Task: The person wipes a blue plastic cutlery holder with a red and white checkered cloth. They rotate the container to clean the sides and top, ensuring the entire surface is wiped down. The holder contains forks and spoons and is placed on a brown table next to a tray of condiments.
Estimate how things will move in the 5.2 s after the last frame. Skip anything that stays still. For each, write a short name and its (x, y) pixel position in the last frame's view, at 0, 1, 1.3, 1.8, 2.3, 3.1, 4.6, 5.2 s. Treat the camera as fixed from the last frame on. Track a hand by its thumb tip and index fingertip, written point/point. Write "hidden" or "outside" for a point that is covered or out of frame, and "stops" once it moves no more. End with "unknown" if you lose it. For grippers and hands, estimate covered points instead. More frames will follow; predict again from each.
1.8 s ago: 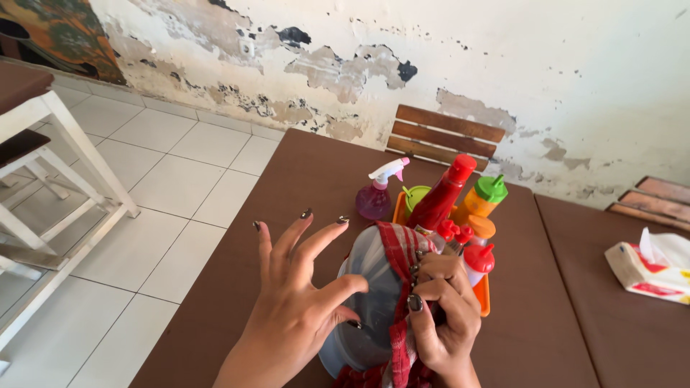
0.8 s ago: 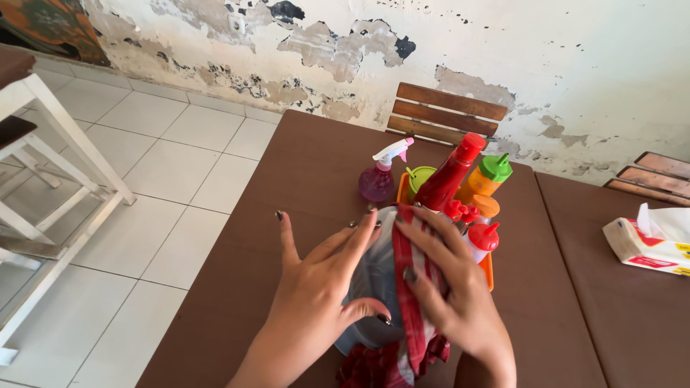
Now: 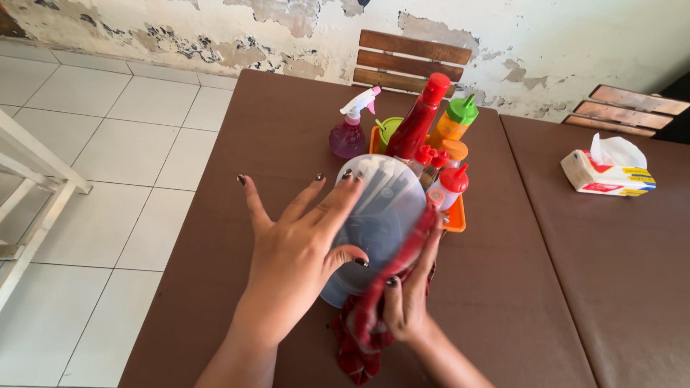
blue plastic cutlery holder with clear lid: (372, 224) (378, 231) (377, 233) (380, 228) (377, 241) (374, 240) (371, 240) (375, 246)
red and white checkered cloth: (377, 302) (366, 321) (378, 314) (389, 306) (410, 309) (402, 304) (397, 307) (404, 307)
left hand: (369, 255)/(354, 178) (354, 227)/(359, 193) (357, 231)/(357, 192) (366, 267)/(355, 188) (366, 270)/(354, 191) (364, 272)/(348, 194) (358, 274)/(348, 193) (367, 272)/(327, 177)
right hand: (396, 272)/(426, 228) (360, 300)/(403, 231) (385, 286)/(397, 240) (402, 330)/(416, 255) (419, 168)/(386, 131) (406, 131)/(362, 142) (414, 302)/(428, 223) (372, 160)/(348, 148)

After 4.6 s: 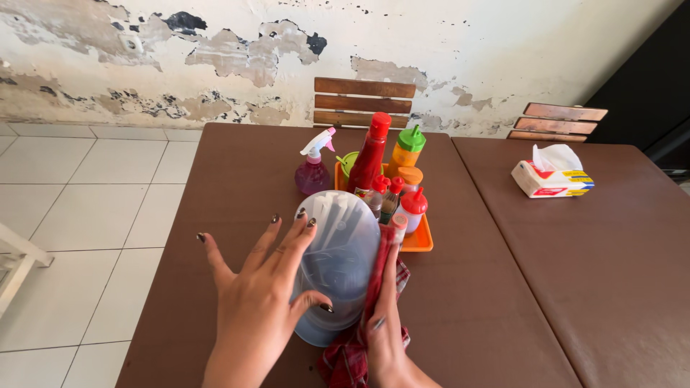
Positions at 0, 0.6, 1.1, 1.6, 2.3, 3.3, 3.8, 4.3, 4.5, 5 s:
blue plastic cutlery holder with clear lid: (336, 264) (339, 269) (316, 291) (326, 274) (339, 267) (348, 252) (349, 248) (348, 245) (350, 245) (357, 242)
red and white checkered cloth: (364, 323) (375, 324) (344, 257) (371, 276) (377, 320) (357, 345) (348, 349) (346, 345) (358, 339) (379, 322)
left hand: (328, 298)/(309, 223) (337, 296)/(287, 211) (310, 291)/(290, 204) (338, 298)/(290, 204) (338, 300)/(300, 211) (343, 295)/(310, 210) (346, 294)/(314, 211) stops
right hand: (376, 315)/(386, 241) (329, 191)/(308, 183) (365, 311)/(351, 281) (330, 194)/(311, 190) (357, 181)/(331, 193) (334, 320)/(373, 253) (330, 314)/(372, 267) (343, 318)/(369, 264) (357, 320)/(368, 263) (382, 292)/(374, 262)

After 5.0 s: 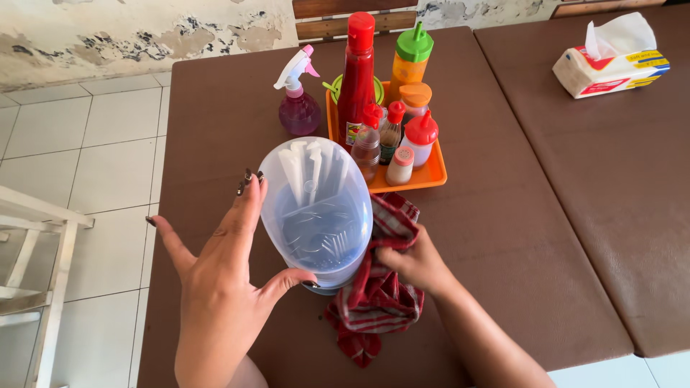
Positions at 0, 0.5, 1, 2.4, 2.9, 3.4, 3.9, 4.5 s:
blue plastic cutlery holder with clear lid: (318, 213) (313, 239) (296, 240) (327, 216) (280, 222) (291, 238) (302, 229) (281, 294)
red and white checkered cloth: (377, 282) (375, 296) (369, 287) (368, 295) (366, 286) (362, 289) (367, 290) (338, 304)
left hand: (315, 273)/(246, 179) (310, 282)/(238, 190) (303, 285)/(214, 195) (264, 169)/(300, 159) (249, 270)/(220, 235) (298, 314)/(210, 271) (336, 285)/(273, 251) (225, 242)/(193, 197)
right hand: (378, 250)/(369, 215) (340, 173)/(330, 169) (377, 281)/(372, 251) (322, 317)/(321, 320) (347, 189)/(329, 173) (349, 176)/(325, 178) (398, 196)/(376, 196) (339, 235)/(307, 223)

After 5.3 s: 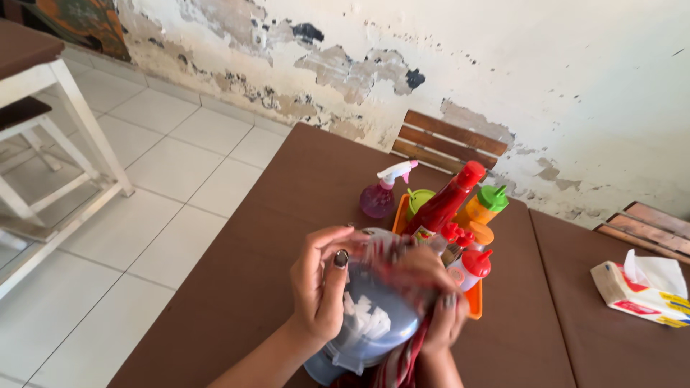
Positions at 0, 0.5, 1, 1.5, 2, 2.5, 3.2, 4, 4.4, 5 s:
blue plastic cutlery holder with clear lid: (367, 310) (367, 299) (376, 306) (381, 312) (380, 306) (386, 303) (373, 308) (372, 299) (380, 295) (374, 302)
red and white checkered cloth: (408, 302) (399, 323) (411, 339) (416, 341) (418, 340) (417, 354) (386, 381) outside (391, 381) (395, 366)
left hand: (339, 258)/(345, 229) (337, 265)/(341, 237) (338, 257)/(344, 243) (340, 269)/(353, 259) (341, 262)/(356, 256) (344, 257)/(360, 254) (333, 262)/(333, 247) (336, 260)/(333, 245) (340, 258)/(338, 241) (357, 264)/(361, 250)
right hand: (451, 293)/(429, 273) (438, 328)/(405, 307) (432, 279)/(399, 250) (434, 278)/(417, 257) (436, 309)/(429, 283) (445, 295)/(435, 263) (403, 220)/(379, 229) (417, 217)/(365, 227) (420, 346)/(429, 290) (394, 341)/(457, 283)

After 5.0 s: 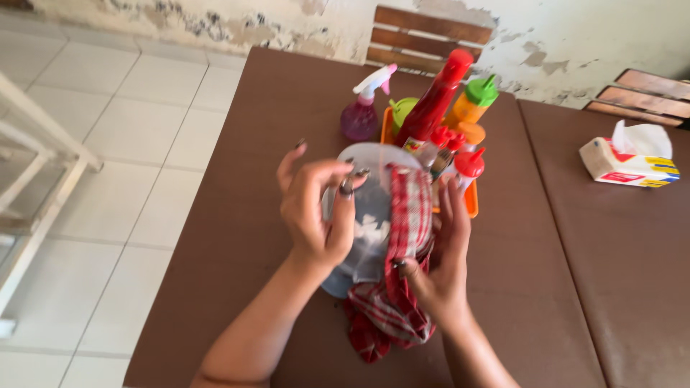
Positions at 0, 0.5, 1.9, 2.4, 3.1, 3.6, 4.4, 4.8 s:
blue plastic cutlery holder with clear lid: (369, 220) (378, 211) (386, 210) (389, 206) (381, 201) stops
red and white checkered cloth: (399, 275) (397, 279) (386, 291) (393, 289) (421, 262) (414, 266) (416, 271) (414, 266)
left hand: (344, 184)/(345, 169) (355, 183)/(366, 158) (360, 197)/(362, 163) (364, 189)/(367, 166) (355, 185)/(357, 160) (360, 183)/(355, 160) (356, 183)/(353, 159) (359, 184)/(359, 162)
right hand: (395, 253)/(453, 185) (385, 263)/(448, 195) (382, 275)/(392, 230) (393, 270)/(394, 235) (412, 267)/(421, 255) (416, 263)/(415, 243) (439, 282)/(421, 261) (400, 266)/(419, 234)

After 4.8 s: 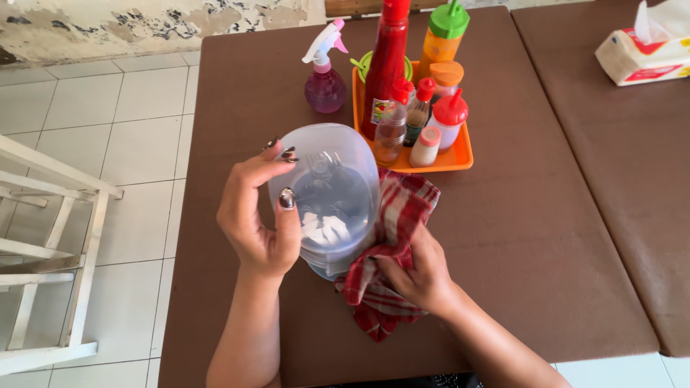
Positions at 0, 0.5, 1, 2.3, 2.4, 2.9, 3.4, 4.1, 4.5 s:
blue plastic cutlery holder with clear lid: (325, 200) (328, 193) (326, 201) (318, 219) (309, 230) stops
red and white checkered cloth: (388, 250) (385, 249) (387, 262) (404, 241) (432, 232) (527, 327) (509, 256) (589, 240) (450, 235)
left hand: (287, 190)/(285, 166) (295, 194)/(288, 158) (290, 193)/(285, 163) (277, 219)/(281, 190) (301, 253)/(301, 240) (472, 325)/(481, 283) (480, 205)/(479, 199) outside/(540, 366) (291, 231)/(261, 184)
right hand: (377, 252)/(385, 217) (363, 258)/(385, 185) (401, 217)/(399, 200) (456, 200)/(438, 184) (517, 204)/(489, 169) (674, 335)/(633, 311) (670, 164)/(662, 134) (658, 216)/(647, 162) (396, 197)/(381, 145)

